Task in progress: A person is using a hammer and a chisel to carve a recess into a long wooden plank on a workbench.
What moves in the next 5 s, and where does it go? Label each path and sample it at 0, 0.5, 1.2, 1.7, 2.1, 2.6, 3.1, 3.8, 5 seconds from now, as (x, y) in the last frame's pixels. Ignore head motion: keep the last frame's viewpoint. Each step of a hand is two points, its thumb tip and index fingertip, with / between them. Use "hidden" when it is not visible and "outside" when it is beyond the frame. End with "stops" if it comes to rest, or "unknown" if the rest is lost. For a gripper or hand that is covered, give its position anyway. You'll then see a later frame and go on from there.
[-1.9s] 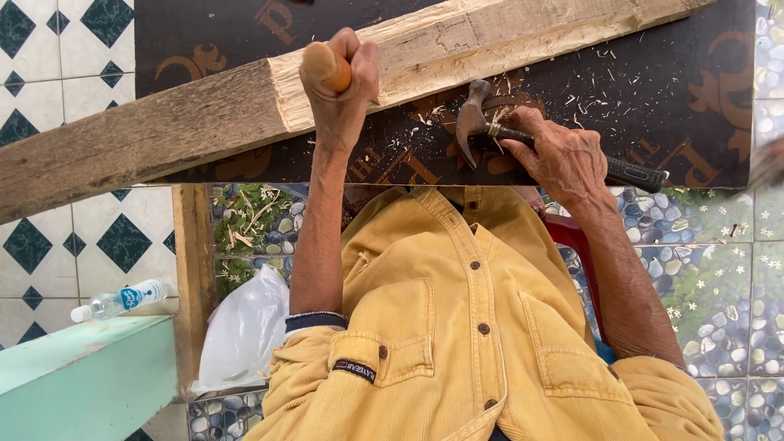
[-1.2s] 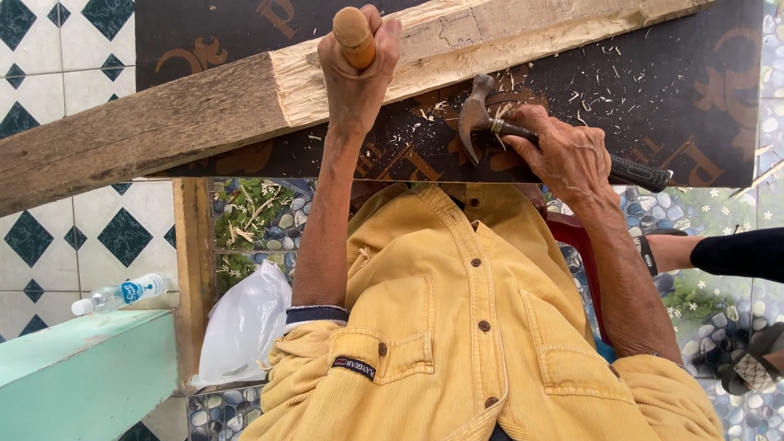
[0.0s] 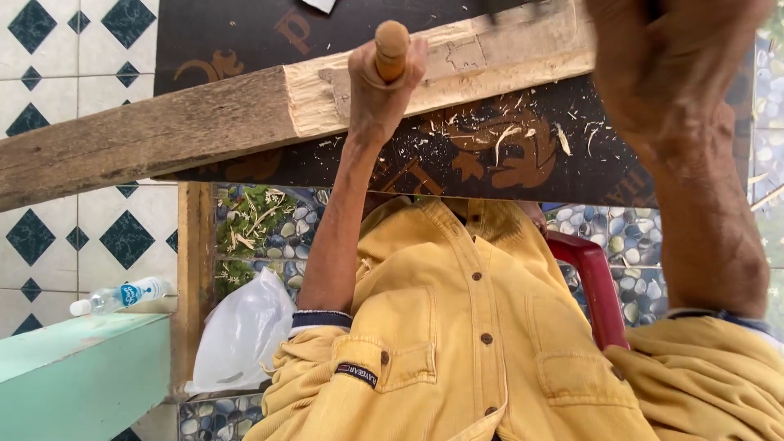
wood-handled chisel: (388, 66) (382, 62) (321, 86) (492, 113) (494, 111) (494, 106) (497, 108) (482, 98) (485, 97)
claw hammer with black grip: (529, 39) (500, 32) (570, 158) (571, 172) (568, 171) (567, 170) (567, 171) (567, 171) (577, 172)
left hand: (421, 51)/(412, 67) (413, 46)/(405, 63) (335, 56)/(328, 77) (533, 106)/(518, 104) (538, 106)/(523, 96) (545, 113)/(542, 70) (543, 111)/(541, 80) (541, 98)/(532, 77) (537, 104)/(530, 75)

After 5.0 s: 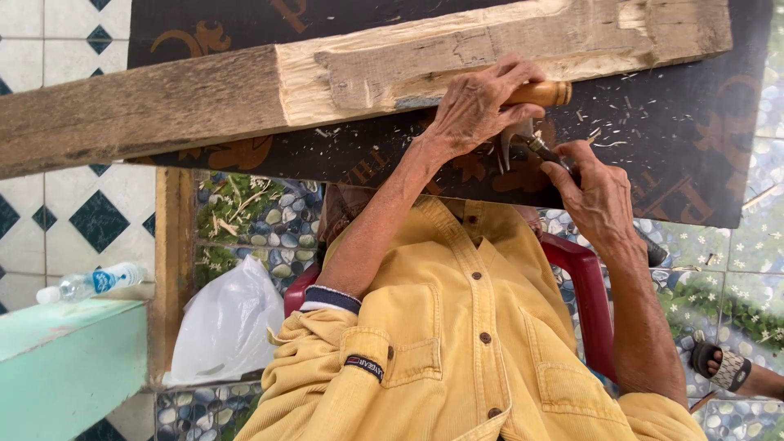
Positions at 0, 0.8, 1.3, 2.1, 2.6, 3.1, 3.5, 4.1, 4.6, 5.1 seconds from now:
wood-handled chisel: (488, 98) (477, 98) (479, 97) (477, 100) (473, 97) (472, 96) (471, 93) (470, 88) (438, 73) (347, 87)
claw hammer with black grip: (577, 181) (594, 165) (611, 173) (599, 171) (617, 157) (602, 163) (610, 155) (609, 145) (599, 137) (587, 140)
left hand: (542, 109)/(536, 78) (527, 105)/(519, 75) (530, 103)/(517, 77) (527, 104)/(514, 79) (525, 100)/(513, 77) (525, 99)/(513, 72) (525, 96)/(513, 73) (520, 92)/(513, 64) (467, 73)/(461, 44) (395, 90)/(361, 62)
right hand: (549, 164)/(558, 155) (599, 139)/(577, 150) (609, 150)/(592, 146) (600, 140)/(582, 141) (615, 129)/(599, 131) (599, 132)/(583, 136) (607, 125)/(590, 130) (603, 116)/(596, 118) (579, 114)/(588, 101) (559, 120)/(568, 106)

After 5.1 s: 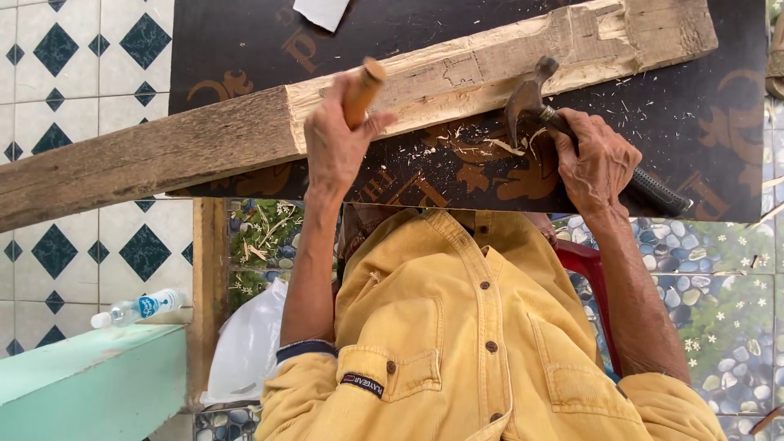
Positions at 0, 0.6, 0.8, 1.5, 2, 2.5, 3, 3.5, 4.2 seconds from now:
wood-handled chisel: (350, 110) (357, 151) (358, 150) (370, 156) (467, 132) (484, 121) (485, 112) (477, 103) (477, 102)
left hand: (392, 110)/(362, 88) (384, 140)/(379, 127) (383, 140)/(377, 130) (398, 154)/(382, 152) (506, 122)/(494, 114) (532, 108)/(518, 103) (525, 94)/(519, 84) (528, 93)/(510, 70) (527, 91)/(511, 75)

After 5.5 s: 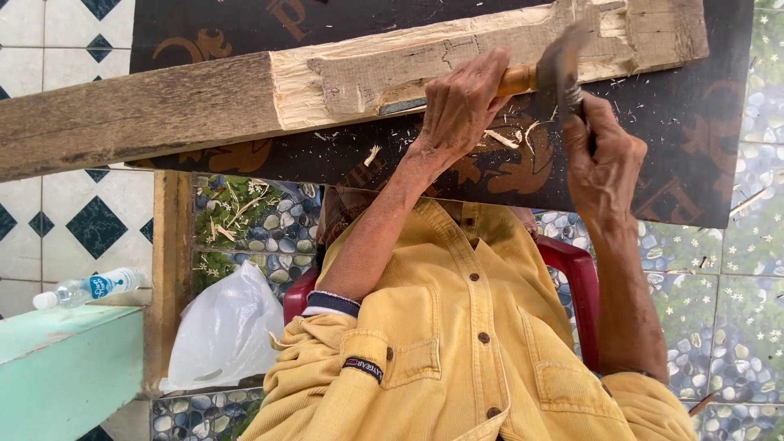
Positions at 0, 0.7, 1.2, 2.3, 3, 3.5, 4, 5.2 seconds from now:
wood-handled chisel: (472, 91) (467, 92) (451, 77) (312, 69) (463, 96) (445, 80) (434, 87) (378, 90)
claw hammer with black grip: (588, 132) (584, 130) (587, 142) (569, 170) (569, 171) (657, 111) (639, 84) (567, 178)
left hand: (511, 78)/(500, 65) (517, 82)/(501, 56) (485, 65)/(470, 69) (324, 47)/(314, 28) (505, 89)/(495, 71) (486, 71)/(469, 57) (473, 74)/(455, 67) (414, 78)/(410, 74)
right hand: (590, 110)/(587, 105) (582, 119)/(570, 113) (570, 132)/(565, 130) (542, 150)/(548, 136) (544, 150)/(550, 136) (648, 112)/(641, 100) (626, 70)/(619, 68) (533, 159)/(543, 145)

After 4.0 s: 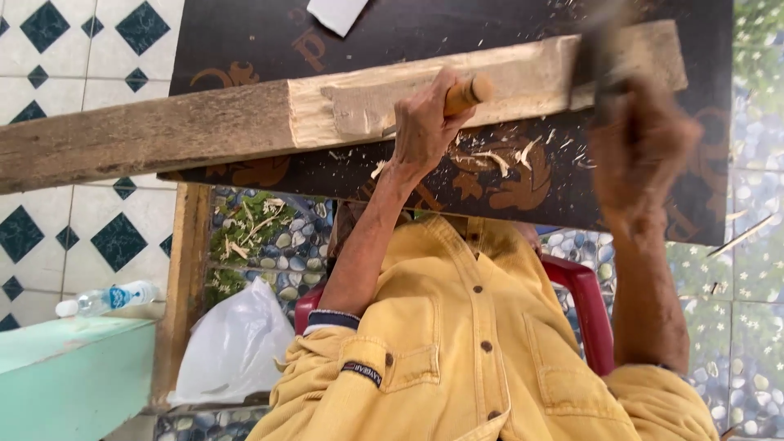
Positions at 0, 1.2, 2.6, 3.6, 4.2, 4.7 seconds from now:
wood-handled chisel: (439, 108) (388, 109) (376, 94) (340, 87) (333, 100) (354, 153)
claw hammer with black grip: (619, 104) (564, 193) (560, 191) (563, 179) (568, 203) (564, 201)
left hand: (474, 97)/(457, 91) (420, 99)/(417, 96) (408, 78)/(389, 63) (359, 67)/(356, 67) (356, 83)/(347, 83) (379, 143)/(378, 127)
right hand: (606, 91)/(601, 90) (531, 175)/(540, 163) (528, 174)/(539, 162) (536, 167)/(536, 157) (530, 188)/(541, 178) (530, 187)/(541, 177)

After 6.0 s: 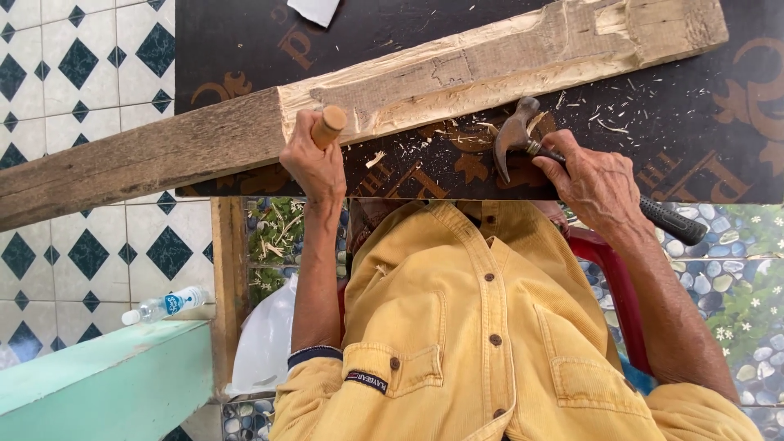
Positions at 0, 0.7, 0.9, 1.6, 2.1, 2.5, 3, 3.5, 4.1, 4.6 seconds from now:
wood-handled chisel: (320, 137) (466, 142) (429, 138) (359, 120) (402, 108) (409, 108) (332, 104) (274, 121) (347, 156) (333, 142)
claw hammer with black grip: (583, 173) (583, 173) (582, 173) (583, 175) (708, 85) (610, 49) (580, 157) (578, 179) stops
left hand: (338, 117)/(335, 122) (505, 124)/(490, 134) (467, 127)/(459, 124) (389, 91)/(383, 94) (438, 94)/(426, 87) (436, 98)/(426, 102) (356, 80)/(358, 88) (286, 99)/(300, 99) (370, 132)/(369, 132) (356, 117)/(353, 119)
right hand: (538, 161)/(553, 146) (540, 160)/(552, 144) (539, 161)/(555, 146) (537, 161)/(552, 146) (689, 81)/(680, 42) (583, 85)/(578, 79) (550, 147)/(552, 133) (529, 174)/(541, 157) stops

